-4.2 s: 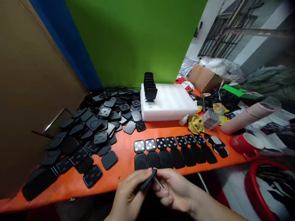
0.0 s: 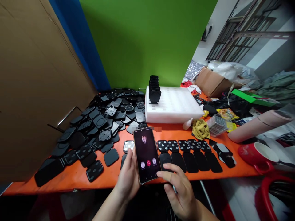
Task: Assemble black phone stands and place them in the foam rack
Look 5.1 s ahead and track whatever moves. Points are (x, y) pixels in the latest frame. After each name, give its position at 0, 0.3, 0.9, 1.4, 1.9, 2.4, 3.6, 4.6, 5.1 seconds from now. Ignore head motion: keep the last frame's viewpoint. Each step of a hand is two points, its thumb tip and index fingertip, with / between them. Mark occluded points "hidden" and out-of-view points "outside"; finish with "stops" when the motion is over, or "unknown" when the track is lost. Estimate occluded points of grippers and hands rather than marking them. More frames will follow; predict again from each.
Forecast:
right hand: (169, 188)/(162, 177) (169, 191)/(161, 182) (167, 193)/(159, 185) (157, 200)/(152, 190) (160, 203)/(154, 192) (165, 191)/(159, 181) (162, 174)/(156, 167) (156, 181)/(149, 171) (152, 182)/(146, 173)

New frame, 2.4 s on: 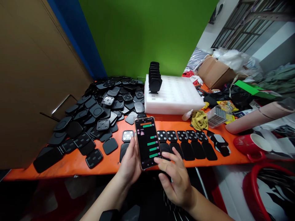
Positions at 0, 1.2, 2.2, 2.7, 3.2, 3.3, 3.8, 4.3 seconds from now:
right hand: (164, 177)/(158, 168) (161, 162)/(155, 155) (155, 168)/(149, 159) (151, 169)/(145, 161) (160, 166)/(155, 158) (161, 165)/(156, 157) (162, 160)/(157, 153) (150, 168)/(145, 161)

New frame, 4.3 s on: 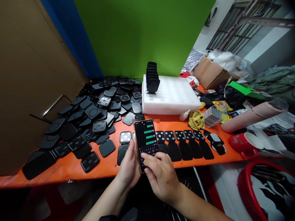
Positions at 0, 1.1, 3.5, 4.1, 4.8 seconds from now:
left hand: (135, 140)/(145, 133) (134, 141)/(144, 133) (129, 160)/(129, 146) (152, 161)/(151, 143) (151, 161)/(151, 145)
right hand: (149, 170)/(143, 164) (165, 157)/(163, 148) (235, 99)/(234, 97) (157, 154)/(150, 146) (162, 155)/(156, 144)

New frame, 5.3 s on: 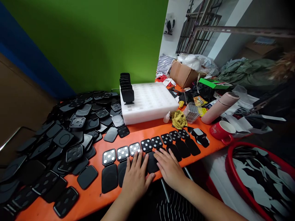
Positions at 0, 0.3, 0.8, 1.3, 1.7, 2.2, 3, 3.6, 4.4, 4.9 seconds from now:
small white glue bottle: (167, 118) (167, 118) (167, 118) (167, 118) (167, 117) (166, 131) (164, 133) (165, 133) (167, 134) (154, 138)
left hand: (152, 172)/(149, 155) (150, 174)/(149, 156) (144, 171)/(141, 153) (160, 179)/(160, 160) (179, 182)/(176, 160) (177, 180)/(175, 160) (177, 180)/(175, 160) unknown
right hand: (160, 163)/(153, 155) (154, 161)/(148, 151) (153, 162)/(148, 152) (163, 145)/(160, 139) (171, 113)/(166, 117) (163, 127)/(163, 130) (162, 128)/(161, 132) (162, 129)/(161, 132) (165, 130)/(163, 134) (150, 136)/(151, 138)

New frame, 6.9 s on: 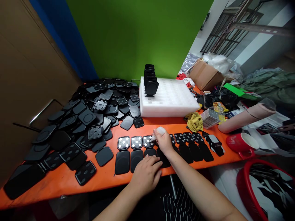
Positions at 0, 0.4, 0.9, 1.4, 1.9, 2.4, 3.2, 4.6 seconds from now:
small white glue bottle: (159, 133) (157, 130) (146, 132) (143, 130) (131, 132) (138, 126) (189, 130) (195, 134)
left hand: (161, 171)/(164, 164) (160, 172)/(163, 164) (159, 173)/(164, 166) (156, 173)/(161, 168) (139, 163)/(141, 166) (138, 163)/(141, 166) (180, 176)/(181, 158) (190, 175)/(191, 157)
right hand: (155, 130)/(155, 133) (153, 127)/(152, 130) (142, 130)/(142, 133) (139, 127)/(138, 130) (126, 131)/(127, 134) (135, 123)/(134, 127) (188, 126)/(184, 129) (195, 130)/(192, 132)

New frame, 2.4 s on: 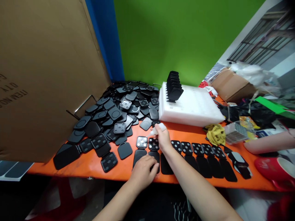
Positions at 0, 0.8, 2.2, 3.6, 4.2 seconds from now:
small white glue bottle: (159, 128) (211, 142) (218, 147) (239, 148) (250, 155)
left hand: (157, 164)/(158, 167) (198, 187)/(200, 170) (209, 190)/(211, 171) (219, 193)/(222, 175) (214, 190)/(223, 175)
right hand: (157, 125)/(155, 128) (211, 137)/(205, 139) (219, 142)/(213, 144) (238, 143)/(233, 145) (253, 151)/(244, 152)

